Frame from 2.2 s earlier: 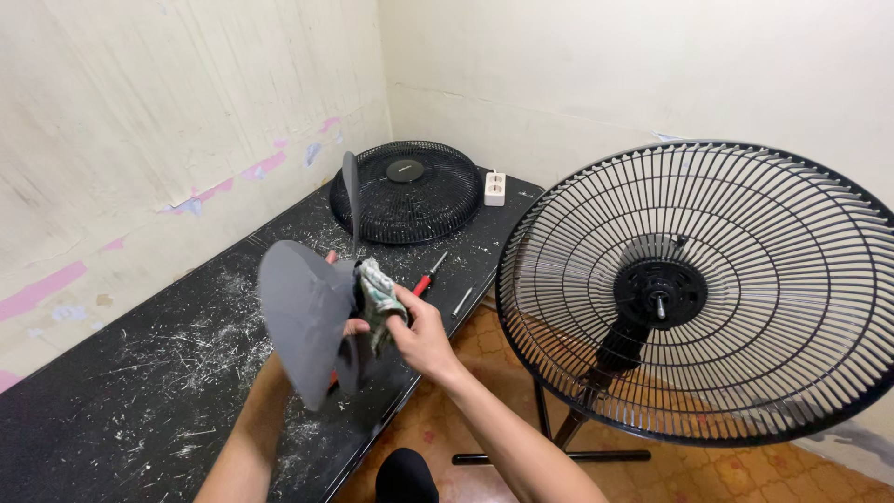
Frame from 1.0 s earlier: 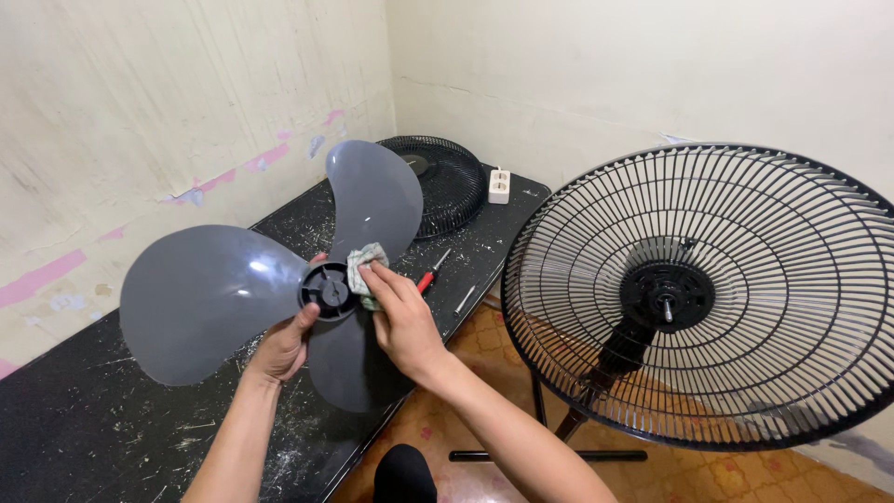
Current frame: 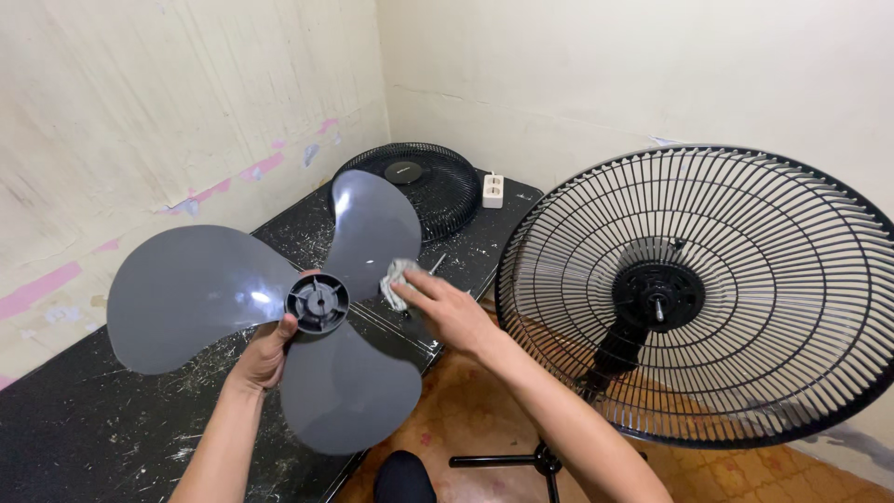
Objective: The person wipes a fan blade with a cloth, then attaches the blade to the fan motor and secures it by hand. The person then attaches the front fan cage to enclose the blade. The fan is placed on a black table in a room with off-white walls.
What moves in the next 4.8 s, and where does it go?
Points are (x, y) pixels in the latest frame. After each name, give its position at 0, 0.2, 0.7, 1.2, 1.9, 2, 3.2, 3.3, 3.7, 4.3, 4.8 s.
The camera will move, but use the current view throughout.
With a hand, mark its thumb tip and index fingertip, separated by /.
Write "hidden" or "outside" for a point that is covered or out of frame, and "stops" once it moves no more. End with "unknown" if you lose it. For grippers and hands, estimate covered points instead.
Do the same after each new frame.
gray three-blade fan propeller: (317, 302) (320, 284) (352, 281) (331, 262) (351, 261) (353, 255) (235, 267) (229, 269) (220, 278) (249, 280) (278, 268)
green and white checked cloth: (400, 282) (412, 282) (375, 277) (362, 315) (391, 284) (399, 288) (371, 320) (358, 303) (347, 264) stops
left hand: (288, 318)/(316, 283) (305, 311)/(293, 256) (362, 310)/(353, 260) (347, 284)/(321, 240) (348, 284)/(335, 241) (357, 280)/(331, 240) (227, 286)/(217, 252) (222, 288)/(214, 255) (214, 299)/(212, 263) (241, 299)/(236, 273) (282, 287)/(257, 262)
right hand: (424, 301)/(396, 276) (432, 282)/(416, 253) (400, 291)/(371, 255) (406, 355)/(361, 313) (417, 310)/(394, 277) (398, 321)/(379, 280) (389, 316)/(371, 305) (377, 303)/(359, 292) (353, 277)/(342, 261) (356, 266)/(349, 249) (313, 287)/(300, 246)

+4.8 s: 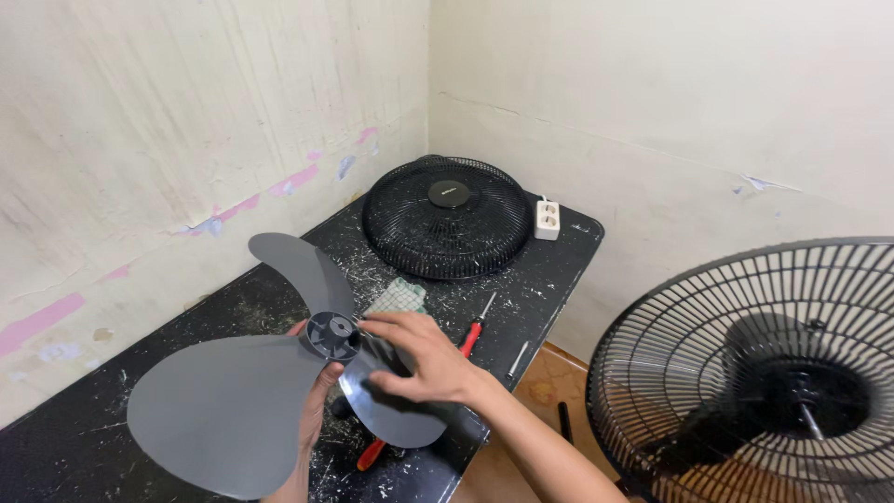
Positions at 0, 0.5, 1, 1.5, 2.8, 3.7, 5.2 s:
gray three-blade fan propeller: (332, 337) (399, 360) (584, 411) (676, 443) outside outside (882, 492)
left hand: (339, 365)/(305, 326) (422, 383)/(382, 343) (560, 475)/(536, 400) (644, 492)/(624, 479) outside (825, 429)/(851, 419) (774, 397)/(812, 391)
right hand: (381, 376)/(366, 322) (441, 437)/(437, 337) (618, 446)/(589, 402) (725, 474)/(694, 439) outside outside outside/(881, 476)

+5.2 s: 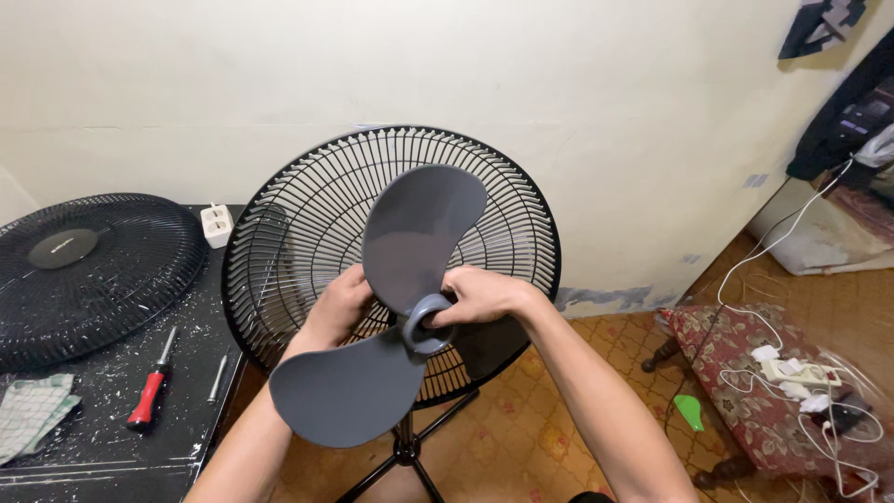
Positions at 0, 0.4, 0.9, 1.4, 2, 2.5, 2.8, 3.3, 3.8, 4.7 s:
gray three-blade fan propeller: (427, 323) (408, 314) (409, 308) (418, 304) (415, 296) (417, 291) stops
left hand: (371, 292)/(386, 275) (334, 321)/(354, 303) (398, 341)/(394, 300) (403, 323)/(400, 287) (402, 313)/(400, 288) (405, 307)/(394, 285) (402, 304)/(382, 282) (398, 309)/(380, 284) (416, 316)/(401, 267) (382, 307)/(364, 284)
right hand: (435, 327)/(430, 311) (419, 319)/(423, 296) (419, 312)/(427, 290) (416, 295)/(436, 249) (426, 309)/(408, 306) (423, 298)/(412, 296) (434, 308)/(412, 300) (418, 300)/(436, 323) (416, 294)/(413, 280) (420, 295)/(418, 286)

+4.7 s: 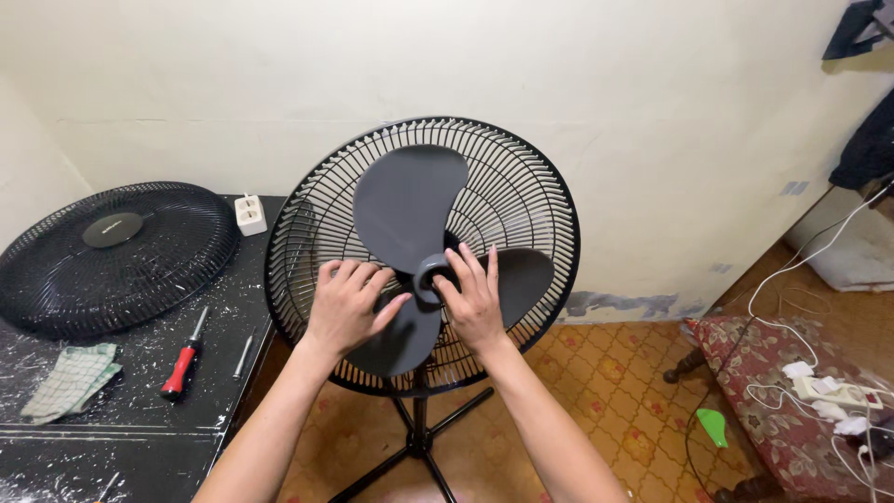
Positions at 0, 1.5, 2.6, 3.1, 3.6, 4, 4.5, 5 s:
small black blade locking cap: hidden outside (215, 416) (388, 363) (424, 294) stops
left hand: (403, 296)/(387, 273) outside (230, 439)/(221, 365) (369, 365)/(380, 302) (395, 205)/(372, 121) (390, 203)/(376, 128) stops
right hand: (439, 287)/(437, 277) (148, 485)/(140, 478) (258, 440)/(198, 417) (391, 382)/(382, 352) (413, 315)/(415, 291) (425, 310)/(421, 286) (429, 312)/(423, 284) (423, 309)/(434, 290)

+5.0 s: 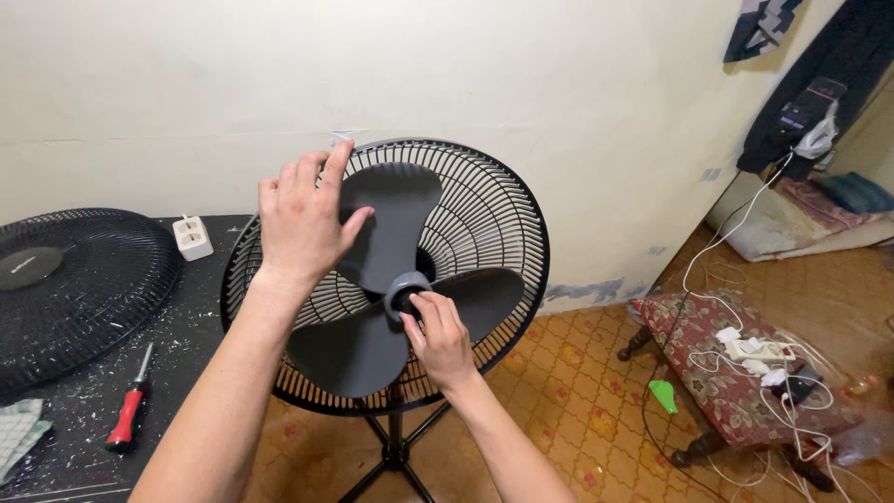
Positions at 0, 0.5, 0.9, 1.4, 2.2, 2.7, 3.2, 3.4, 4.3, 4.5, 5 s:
left hand: (365, 214)/(343, 140) (360, 209)/(325, 126) (271, 300)/(210, 256) (295, 332)/(275, 316) (296, 336)/(284, 326) (295, 340)/(284, 331) (295, 340)/(282, 332) (295, 338)/(282, 332) (350, 347)/(325, 341) (406, 319)/(400, 296) (415, 308)/(403, 285)
right hand: (404, 316)/(414, 296) (401, 313)/(415, 296) (408, 310)/(419, 287) (401, 306)/(416, 285) (402, 310)/(420, 288) (406, 313)/(410, 288) (399, 304)/(424, 297) (398, 305)/(425, 304) (412, 312)/(410, 288) (414, 315)/(414, 287) (520, 246)/(520, 237)

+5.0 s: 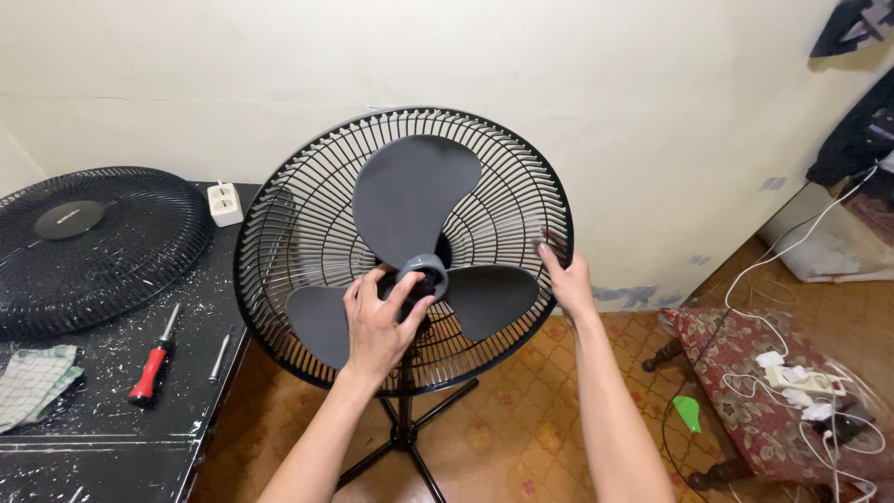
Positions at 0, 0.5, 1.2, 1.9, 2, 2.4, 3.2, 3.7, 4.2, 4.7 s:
gray three-blade fan propeller: (423, 277) (408, 279) (412, 274) (412, 273) (411, 274) (402, 274) (403, 275) (409, 283) (415, 277) (416, 277)
small black blade locking cap: (422, 282) (403, 289) (411, 285) (410, 281) (409, 285) (404, 285) (405, 287) (409, 290) (413, 286) (416, 286)
left hand: (427, 300)/(416, 275) (415, 297)/(392, 277) (427, 292)/(399, 286) (427, 290)/(398, 279) (424, 292)/(397, 280) (422, 291)/(404, 274) (422, 296)/(391, 287) (397, 307)/(371, 294) (402, 306)/(399, 280) (400, 296)/(397, 281)
right hand: (546, 245)/(547, 234) (540, 287)/(573, 266) (519, 260)/(523, 259) (522, 260)/(527, 262) (522, 261)/(528, 263) (515, 265)/(524, 267) (514, 264)/(526, 263) (425, 305)/(441, 287) (405, 298)/(423, 276) (412, 301)/(426, 274)

